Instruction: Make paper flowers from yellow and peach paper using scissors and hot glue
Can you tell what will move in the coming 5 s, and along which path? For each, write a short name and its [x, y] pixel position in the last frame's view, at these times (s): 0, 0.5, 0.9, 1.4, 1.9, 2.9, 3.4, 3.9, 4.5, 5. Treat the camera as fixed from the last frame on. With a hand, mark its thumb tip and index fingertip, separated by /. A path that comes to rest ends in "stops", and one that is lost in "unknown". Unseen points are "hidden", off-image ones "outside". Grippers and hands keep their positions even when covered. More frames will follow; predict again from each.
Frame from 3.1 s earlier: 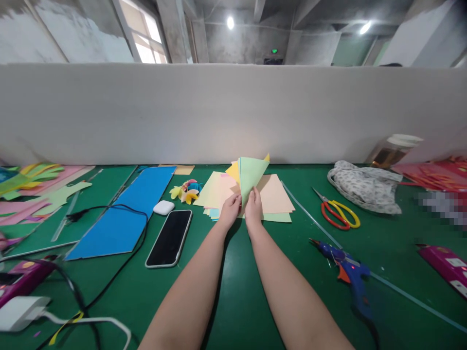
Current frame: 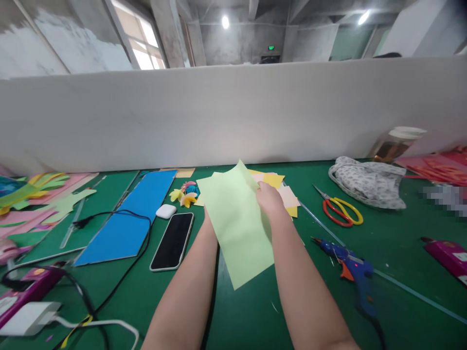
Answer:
large light green paper sheet: [238, 222] [240, 218] [240, 213] [243, 193] [229, 240] [250, 338] [243, 329] stops
right hand: [261, 191]/[255, 190] [247, 190]/[241, 183] [255, 186]/[250, 185] [269, 172]/[267, 165] [322, 213]/[310, 199] [279, 257]/[275, 263] [280, 252]/[276, 252] stops

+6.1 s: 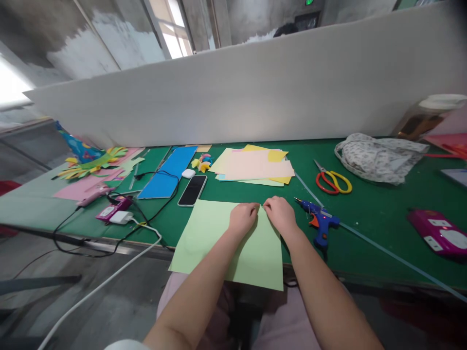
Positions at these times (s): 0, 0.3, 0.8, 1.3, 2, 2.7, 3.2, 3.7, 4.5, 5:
left hand: [257, 208]/[258, 207] [253, 209]/[259, 207] [256, 207]/[259, 204] [259, 208]/[256, 204] [256, 208]/[257, 203] [258, 209]/[256, 206] [259, 211]/[256, 208] [255, 209]/[257, 206] [248, 225]/[254, 220] [246, 225]/[253, 219]
right hand: [268, 205]/[265, 209] [267, 206]/[265, 210] [268, 209]/[265, 212] [266, 213]/[263, 216] [267, 210]/[263, 204] [261, 213]/[257, 215] [261, 219]/[253, 218] [270, 216]/[265, 220] [272, 227]/[261, 228] [269, 228]/[263, 231]

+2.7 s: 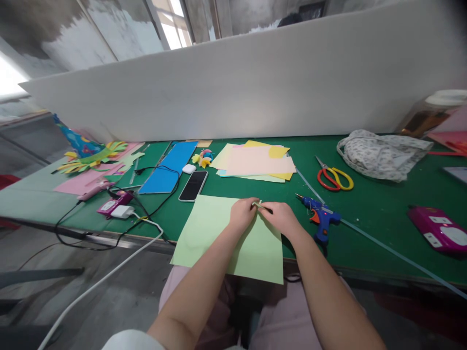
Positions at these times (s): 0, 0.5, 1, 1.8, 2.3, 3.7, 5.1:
large light green paper sheet: [230, 237] [230, 237] [229, 237] [228, 237] [229, 238] [243, 225] [246, 195]
left hand: [259, 205]/[257, 201] [260, 207]/[257, 204] [256, 204]/[258, 202] [249, 220]/[255, 215] [246, 220]/[254, 215] [229, 224]/[229, 218] [237, 214]/[244, 208]
right hand: [262, 208]/[258, 210] [261, 215]/[254, 214] [271, 212]/[265, 215] [273, 223]/[262, 223] [270, 223]/[264, 227] [296, 202]/[295, 200] [275, 216]/[266, 215]

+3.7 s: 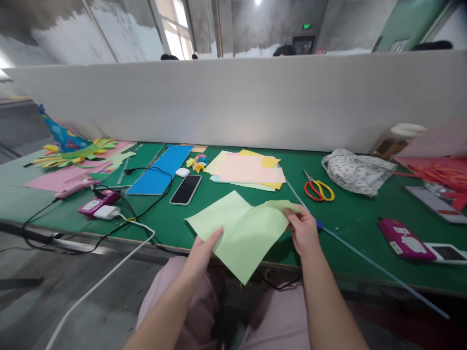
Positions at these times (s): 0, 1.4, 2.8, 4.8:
large light green paper sheet: [235, 229] [239, 201] [239, 200] [234, 200]
left hand: [221, 228]/[221, 222] [229, 219]/[236, 214] [231, 217]/[235, 213] [208, 202]/[206, 194]
right hand: [285, 209]/[284, 207] [265, 222]/[257, 221] [247, 223]/[244, 223] [262, 177]/[262, 177]

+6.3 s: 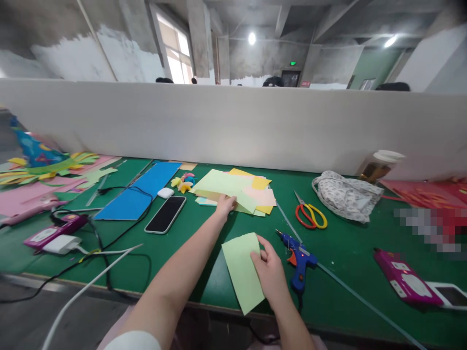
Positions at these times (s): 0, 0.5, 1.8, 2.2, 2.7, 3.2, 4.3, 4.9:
peach paper sheet: [259, 194] [259, 194] [259, 197] [258, 199] [253, 191] [244, 173] [257, 189] [262, 193]
left hand: [236, 194]/[235, 194] [240, 207]/[237, 203] [243, 207]/[242, 203] [243, 208]/[242, 203] [242, 198]/[240, 194] [232, 181]/[231, 180] [237, 199]/[252, 191] [249, 205]/[249, 197]

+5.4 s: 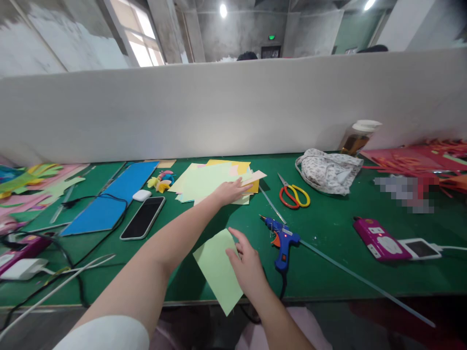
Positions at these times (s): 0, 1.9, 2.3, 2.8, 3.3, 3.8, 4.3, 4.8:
large light green paper sheet: [206, 182] [197, 177] [206, 180] stops
small light green paper piece: [220, 269] [219, 268] [220, 269] [219, 269] [219, 269] [217, 268] [218, 267] [227, 256]
peach paper sheet: [247, 180] [216, 185] [209, 197] [222, 183] [234, 170] [244, 160] [236, 177] [227, 197]
yellow paper sheet: [250, 185] [230, 150] [239, 169] [231, 170] [232, 172] [239, 168] [247, 164] hidden
pink cut paper sheet: hidden [247, 178] [247, 178] [244, 178] [245, 177] [249, 180] [251, 173] [230, 162]
left hand: [243, 196]/[250, 185] [228, 163]/[227, 157] [238, 192]/[236, 188] [229, 191]/[227, 187] [229, 190]/[227, 185] [240, 183]/[235, 182] [238, 162]/[237, 166] [196, 148]/[200, 151]
right hand: [231, 251]/[229, 229] [230, 250]/[227, 231] [230, 250]/[226, 232] [229, 250]/[224, 234] [229, 250]/[224, 234] [228, 250]/[223, 234] [228, 251]/[223, 234] [238, 241]/[238, 221]

